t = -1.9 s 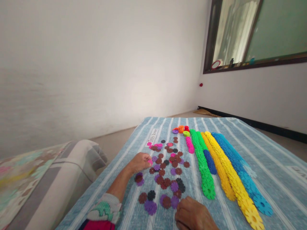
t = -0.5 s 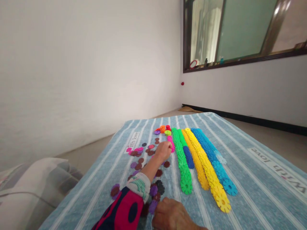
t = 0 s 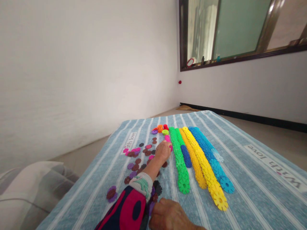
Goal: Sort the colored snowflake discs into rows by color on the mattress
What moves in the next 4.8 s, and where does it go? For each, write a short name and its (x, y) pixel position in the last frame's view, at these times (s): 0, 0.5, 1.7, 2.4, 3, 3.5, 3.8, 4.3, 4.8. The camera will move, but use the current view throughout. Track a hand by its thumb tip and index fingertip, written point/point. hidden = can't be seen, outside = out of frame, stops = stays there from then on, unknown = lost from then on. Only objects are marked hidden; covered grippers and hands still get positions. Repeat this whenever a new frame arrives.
pink snowflake disc: hidden hidden hidden hidden (150, 166) (149, 168) (148, 164) (158, 154) (171, 150)
left hand: (169, 148)/(172, 149) (167, 150)/(167, 149) (152, 152)/(153, 152) (151, 166)/(151, 166) (146, 168)/(149, 167) (145, 170)/(147, 169) (144, 165)/(146, 163) (155, 154)/(159, 154) (168, 149)/(172, 150)

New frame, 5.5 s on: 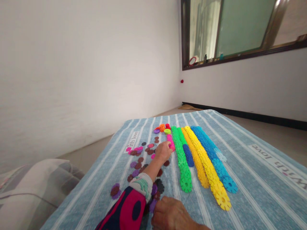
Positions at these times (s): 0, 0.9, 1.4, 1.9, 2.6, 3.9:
pink snowflake disc: (153, 156) (153, 156) (154, 156) (153, 151) (151, 146) (151, 146)
left hand: (169, 150)/(171, 148) (150, 154)/(153, 156) (151, 159)/(153, 160) unknown

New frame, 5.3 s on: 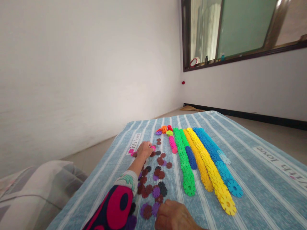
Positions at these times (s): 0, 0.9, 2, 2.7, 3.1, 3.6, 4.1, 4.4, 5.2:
pink snowflake disc: (153, 148) (154, 147) (157, 156) (154, 158) (155, 159) (154, 159) (154, 160) (154, 160) (158, 158)
pink snowflake disc: (154, 147) (154, 147) (158, 153) (154, 158) (154, 159) (154, 160) (153, 160) (153, 160) (157, 158)
left hand: (152, 149)/(152, 148) (153, 148)/(153, 147) (158, 153)/(158, 151) (155, 158)/(155, 157) (154, 160)/(156, 159) (154, 160)/(156, 160) (155, 160)/(154, 160) (155, 160)/(153, 160) (159, 158)/(157, 157)
right hand: (152, 223)/outside (153, 220)/outside (157, 226)/outside (159, 229)/outside (161, 229)/outside (161, 228)/outside (161, 227)/outside (162, 227)/outside (161, 229)/outside

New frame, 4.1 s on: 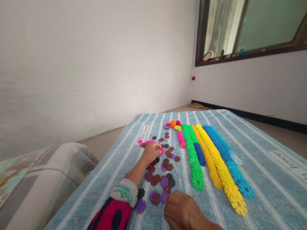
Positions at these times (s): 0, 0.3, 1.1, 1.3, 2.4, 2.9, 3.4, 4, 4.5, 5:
pink snowflake disc: (161, 151) (161, 151) (166, 150) (174, 149) (183, 146) stops
pink snowflake disc: (161, 151) (161, 151) (166, 149) (174, 149) (184, 146) (184, 145) (185, 146) stops
left hand: (162, 151)/(161, 151) (162, 152)/(161, 151) (167, 150)/(165, 149) (174, 150)/(173, 149) (181, 146)/(184, 145) (182, 147)/(184, 145) (183, 148)/(185, 147) (181, 148)/(182, 147) (172, 148)/(173, 146) (145, 148)/(150, 146)

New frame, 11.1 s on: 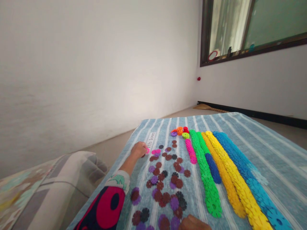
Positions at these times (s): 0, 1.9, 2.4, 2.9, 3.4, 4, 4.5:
pink snowflake disc: (147, 151) (152, 151) (161, 151) (171, 152) (194, 160) stops
pink snowflake disc: (155, 152) (155, 152) (162, 152) (171, 153) (194, 161) stops
left hand: (146, 151)/(147, 150) (151, 151)/(153, 150) (160, 150)/(158, 152) (170, 151)/(171, 152) (192, 159)/(195, 161) (163, 149)/(165, 149) (154, 152)/(154, 152)

